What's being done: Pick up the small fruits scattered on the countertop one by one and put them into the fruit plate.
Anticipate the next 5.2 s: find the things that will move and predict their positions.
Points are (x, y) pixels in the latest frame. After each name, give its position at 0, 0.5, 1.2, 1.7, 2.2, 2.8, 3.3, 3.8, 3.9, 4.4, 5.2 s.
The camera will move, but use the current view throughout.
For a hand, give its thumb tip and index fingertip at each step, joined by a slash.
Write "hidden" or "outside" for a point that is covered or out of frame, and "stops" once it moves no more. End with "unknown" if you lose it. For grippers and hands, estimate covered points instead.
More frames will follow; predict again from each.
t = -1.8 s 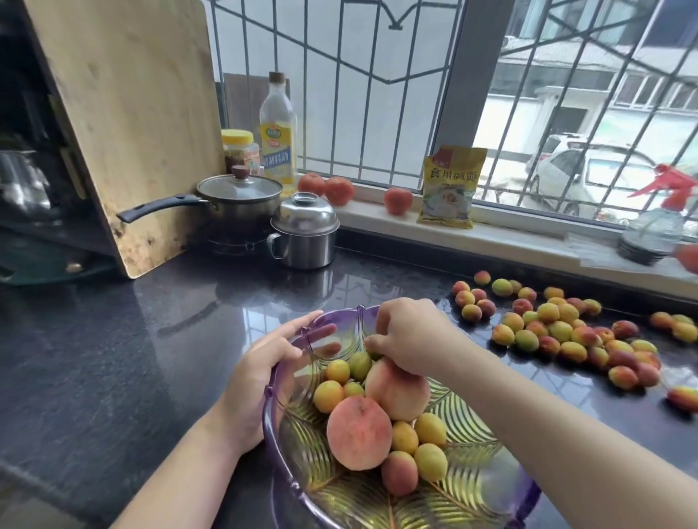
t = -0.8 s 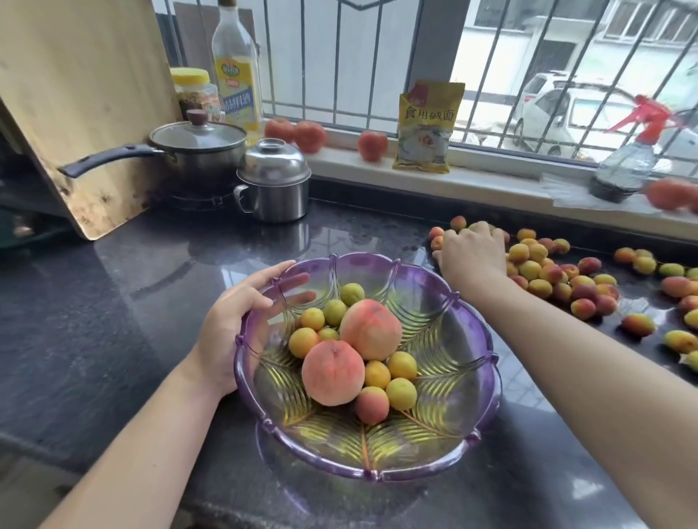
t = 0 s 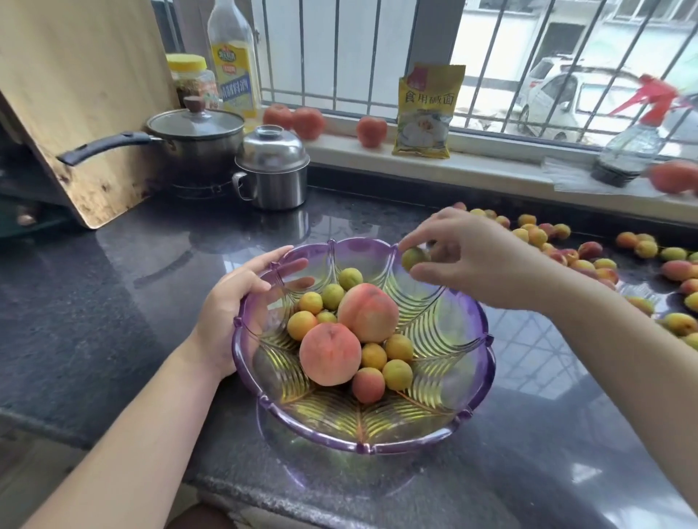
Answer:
small dark green fruit: (413, 259) (411, 323) stops
small yellow fruit: (472, 261) (472, 261) (471, 261) (471, 261) (480, 211) (385, 268) (370, 272) (373, 278) stops
right hand: (407, 269)/(396, 249) (411, 328)/(406, 310) (458, 245)/(447, 247) (477, 269)/(465, 250) (483, 209)/(484, 201) (387, 271)/(372, 249) (393, 262)/(357, 248) (394, 273)/(366, 261) (396, 273)/(367, 255) (478, 232)/(464, 230) (443, 228)/(437, 214)

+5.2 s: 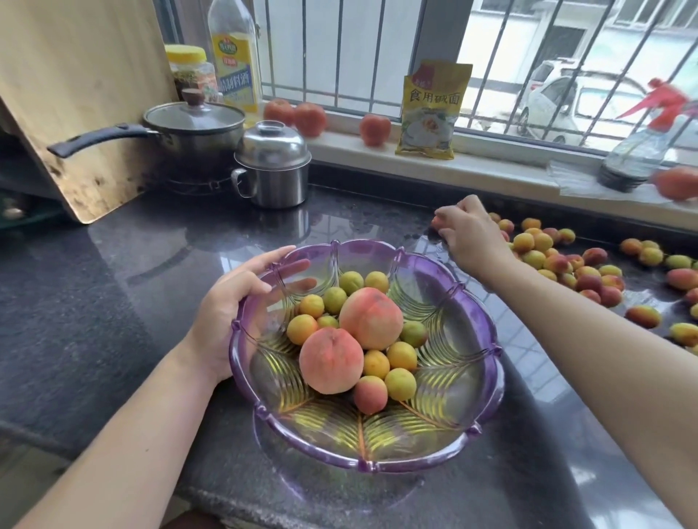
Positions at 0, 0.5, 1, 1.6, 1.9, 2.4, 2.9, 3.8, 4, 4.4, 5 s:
small yellow-orange fruit: (438, 224) (421, 237) (399, 288) stops
small green fruit: (504, 271) (504, 271) (504, 271) (504, 271) (504, 271) (498, 268) (497, 234) (418, 303) (414, 304) (429, 291) (429, 291)
left hand: (267, 286)/(296, 254) (267, 286)/(295, 254) (267, 284)/(294, 253) (266, 284)/(294, 253) (266, 286)/(292, 256) (263, 284)/(291, 256) (263, 287)/(291, 256) (266, 284)/(291, 255) (265, 283)/(291, 257) (260, 287)/(289, 259) (306, 295)/(318, 262)
right hand: (447, 231)/(441, 216) (418, 245)/(403, 229) (393, 291)/(391, 284) (424, 282)/(402, 262) (529, 252)/(513, 248) (495, 274)/(506, 264) (488, 239)/(487, 217) (432, 297)/(427, 298) (426, 300)/(423, 296) (534, 254)/(511, 244) (523, 273)/(536, 272)

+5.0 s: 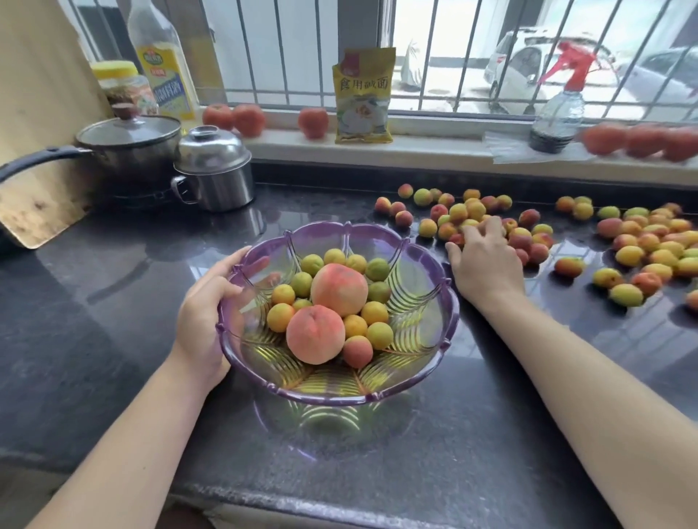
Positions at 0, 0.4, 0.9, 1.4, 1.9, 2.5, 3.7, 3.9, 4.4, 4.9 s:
small red and yellow fruit: (458, 240) (451, 245) (419, 257) (393, 301) stops
small yellow-green fruit: (428, 228) (428, 228) (428, 228) (428, 228) (428, 228) (422, 230) (412, 248) (403, 265) (396, 273) (399, 278)
right hand: (453, 241)/(468, 239) (448, 245)/(457, 239) (427, 259)/(401, 239) (398, 295)/(388, 288) (396, 298)/(387, 288) (436, 239)/(427, 223) (399, 257)/(400, 244) (388, 271)/(398, 259) (377, 271)/(391, 258) (410, 205)/(429, 221)

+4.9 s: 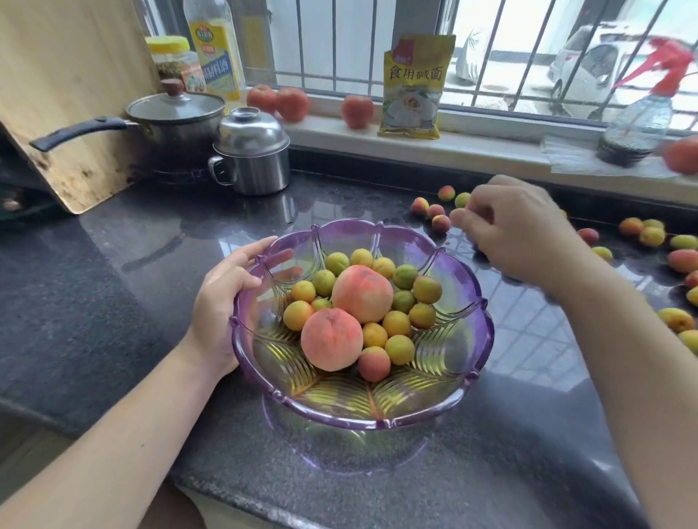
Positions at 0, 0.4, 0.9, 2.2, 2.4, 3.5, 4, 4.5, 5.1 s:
small red and yellow fruit: (441, 224) (438, 221) (459, 217) (421, 336) stops
small red and yellow fruit: (435, 212) (435, 212) (435, 212) (435, 212) (435, 212) (429, 212) (443, 249) (414, 368) (402, 370)
right hand: (451, 212)/(471, 232) (432, 222)/(447, 210) (453, 218)/(446, 207) (416, 349)/(409, 326) (414, 349)/(409, 324) (427, 214)/(436, 207) (441, 259)/(433, 237) (411, 376)/(378, 360) (397, 379)/(386, 361)

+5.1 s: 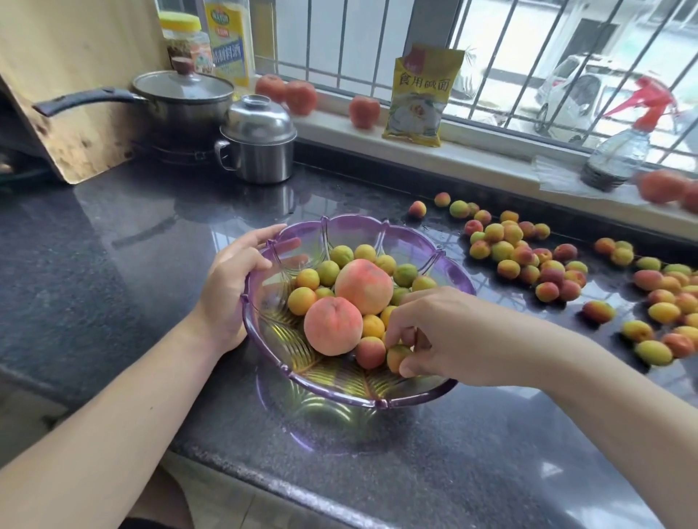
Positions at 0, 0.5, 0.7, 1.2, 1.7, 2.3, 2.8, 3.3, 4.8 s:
small red and green fruit: (418, 209) (418, 209) (418, 209) (423, 212) (460, 253) (437, 337) (427, 348) stops
small red and yellow fruit: (546, 291) (546, 291) (546, 291) (546, 291) (546, 291) (546, 291) (546, 291) hidden (472, 259)
right hand: (395, 366)/(386, 349) (461, 222)/(448, 224) (431, 225)/(418, 207) (419, 210)/(423, 202) (450, 252)/(437, 242) (432, 345)/(414, 315) (418, 351)/(417, 332) (522, 266)/(513, 262) (487, 263)/(475, 246)

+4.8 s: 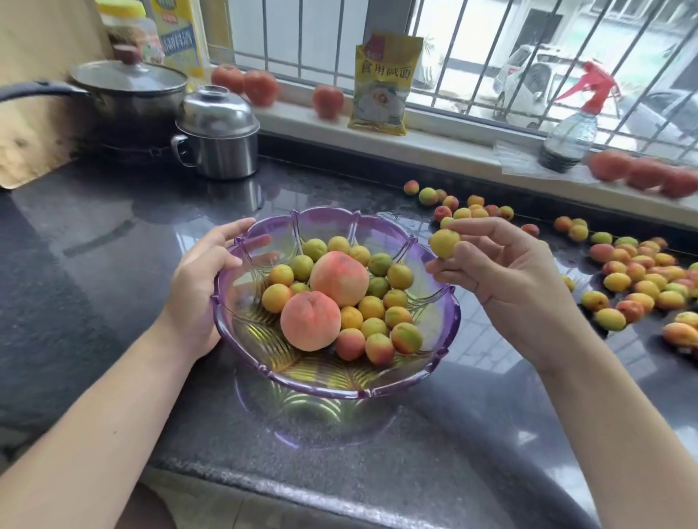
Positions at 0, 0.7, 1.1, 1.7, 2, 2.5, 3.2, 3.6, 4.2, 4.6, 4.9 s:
small red and yellow fruit: (444, 243) (334, 373) (345, 369) (333, 362) stops
small yellow fruit with red blush: (472, 251) (472, 251) (472, 251) (472, 251) (472, 251) (472, 251) (480, 247) (394, 291) (360, 364) stops
left hand: (234, 258)/(251, 229) (236, 260)/(253, 231) (235, 262)/(252, 231) (236, 262)/(253, 232) (233, 259)/(252, 231) (234, 260)/(252, 231) (233, 259)/(252, 229) (234, 258)/(253, 228) (235, 259)/(252, 232) (236, 258)/(251, 232) (258, 274)/(265, 217)
right hand: (458, 245)/(445, 230) (321, 371)/(323, 366) (340, 372)/(346, 356) (324, 366)/(338, 350) (445, 228)/(447, 234) (476, 254)/(479, 238) (476, 251)/(486, 239) (396, 305)/(368, 279) (361, 378)/(350, 353) (399, 284)/(389, 274) (538, 291)/(529, 276)

